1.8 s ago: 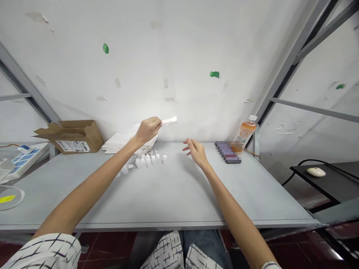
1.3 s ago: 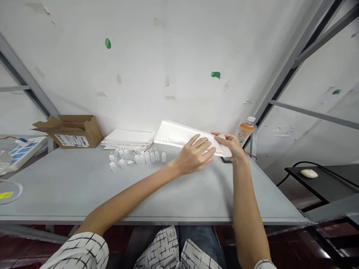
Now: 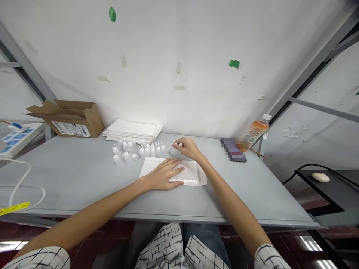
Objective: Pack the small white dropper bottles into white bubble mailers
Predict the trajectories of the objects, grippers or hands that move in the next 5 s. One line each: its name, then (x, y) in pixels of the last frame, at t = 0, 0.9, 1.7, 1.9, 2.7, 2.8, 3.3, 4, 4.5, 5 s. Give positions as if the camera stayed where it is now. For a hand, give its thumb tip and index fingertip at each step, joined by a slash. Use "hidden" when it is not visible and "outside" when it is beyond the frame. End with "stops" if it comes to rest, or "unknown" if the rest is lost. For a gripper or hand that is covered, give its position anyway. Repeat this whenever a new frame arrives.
small white dropper bottle: (174, 150) (202, 163) (202, 166) hidden hidden hidden hidden hidden hidden hidden
small white dropper bottle: (163, 149) (163, 149) (163, 149) (163, 149) (163, 149) (163, 149) (163, 149) (202, 155) (196, 163) hidden
left hand: (182, 183)/(184, 170) (185, 168)/(184, 172) (193, 189)/(192, 163) (192, 183)/(192, 162) (189, 180)/(189, 167) (190, 180)/(188, 168) (187, 181)/(186, 169) (187, 177)/(186, 167) (188, 178)/(185, 165) (187, 177)/(189, 164)
right hand: (173, 145)/(173, 148) (206, 160)/(204, 161) (202, 164)/(201, 167) (198, 170)/(198, 172) (198, 168)/(196, 168) (200, 157)/(199, 160) (164, 145)/(165, 144) (206, 148)/(208, 152) (200, 164)/(198, 165) (193, 167)/(191, 168)

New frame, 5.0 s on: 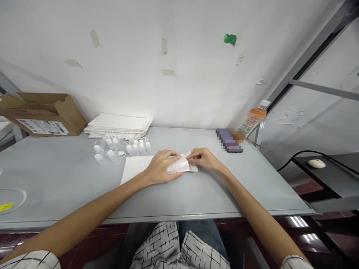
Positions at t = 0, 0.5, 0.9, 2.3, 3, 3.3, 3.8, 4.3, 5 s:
white bubble mailer: (159, 167) (159, 166) (162, 166) (182, 150) (186, 134) (179, 131) stops
left hand: (181, 173)/(182, 158) (181, 174)/(182, 160) (184, 178)/(185, 157) (184, 171)/(184, 151) (177, 164)/(183, 158) (177, 164)/(180, 160) (167, 149)/(170, 149) (164, 145)/(167, 148) (167, 150)/(171, 152)
right hand: (186, 162)/(185, 162) (186, 160)/(193, 163) (189, 154)/(193, 158) (207, 137)/(202, 133) (203, 130)/(213, 135) (195, 128)/(197, 132) (201, 126)/(202, 128) (200, 131)/(201, 131) (200, 132)/(200, 131)

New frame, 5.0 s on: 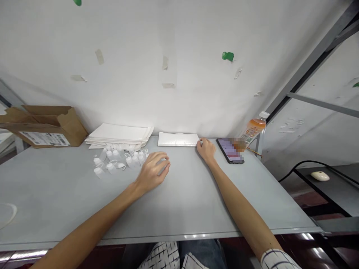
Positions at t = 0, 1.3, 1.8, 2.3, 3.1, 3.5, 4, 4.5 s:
white bubble mailer: (121, 134) (121, 134) (134, 128) (149, 133) (174, 141) (189, 170) (152, 181) (149, 184)
left hand: (167, 164)/(171, 165) (127, 130)/(133, 122) (156, 125)/(147, 124) unknown
right hand: (200, 142)/(200, 141) (202, 142)/(199, 144) (202, 142)/(199, 144) (203, 143)/(199, 144) (209, 134)/(204, 145) (220, 138)/(209, 152) (178, 150)/(181, 153) (146, 154)/(148, 156)

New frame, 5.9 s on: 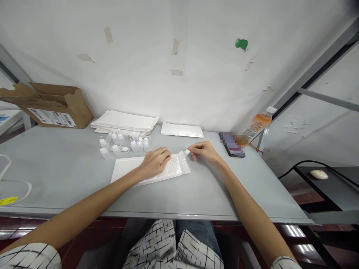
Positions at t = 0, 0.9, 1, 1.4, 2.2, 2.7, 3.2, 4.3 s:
small white dropper bottle: (146, 145) (146, 145) (146, 145) (146, 145) (146, 145) (146, 145) (175, 131) hidden
right hand: (188, 149)/(189, 152) (180, 164)/(177, 165) (181, 165)/(177, 166) (179, 166)/(176, 169) (181, 142)/(180, 143) (146, 134)/(143, 135) (177, 123)/(176, 125) (178, 162)/(174, 164)

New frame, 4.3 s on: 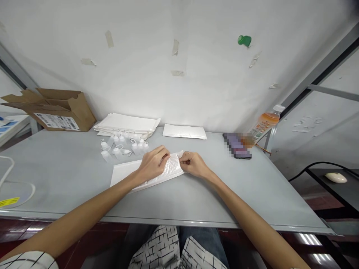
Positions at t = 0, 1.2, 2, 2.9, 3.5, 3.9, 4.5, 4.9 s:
white bubble mailer: (149, 171) (180, 160) (180, 160) (184, 156) (176, 159) (185, 128) (183, 126) (178, 127)
left hand: (167, 155)/(168, 159) (182, 179)/(186, 156) (182, 175)/(188, 157) (193, 160)/(191, 144) (183, 137)/(187, 155) (161, 124)/(167, 131) (144, 112)/(149, 123) (111, 102)/(124, 113)
right hand: (181, 165)/(176, 167) (204, 138)/(207, 145) (206, 150)/(203, 149) (206, 138)/(199, 136) (208, 140)/(208, 145) (214, 126)/(212, 125) (201, 125)/(203, 123) (147, 143)/(150, 140)

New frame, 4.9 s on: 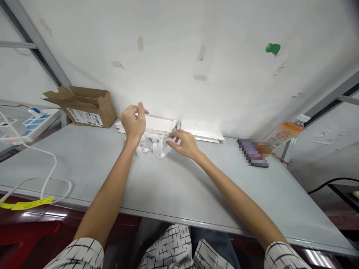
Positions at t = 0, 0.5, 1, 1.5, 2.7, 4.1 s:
white bubble mailer: (154, 124) (154, 124) (154, 121) (197, 113) (214, 166) (198, 165)
small white dropper bottle: (166, 151) (166, 151) (166, 151) (166, 151) (162, 153) (234, 165)
left hand: (139, 102)/(148, 113) (144, 105)/(150, 118) (145, 106)/(150, 118) (141, 100)/(150, 110) (151, 104)/(157, 116) (212, 168)/(210, 164)
right hand: (167, 143)/(168, 140) (167, 129)/(167, 132) (168, 129)/(166, 130) (221, 127)/(216, 127) (174, 155)/(168, 157) (237, 165)/(235, 164)

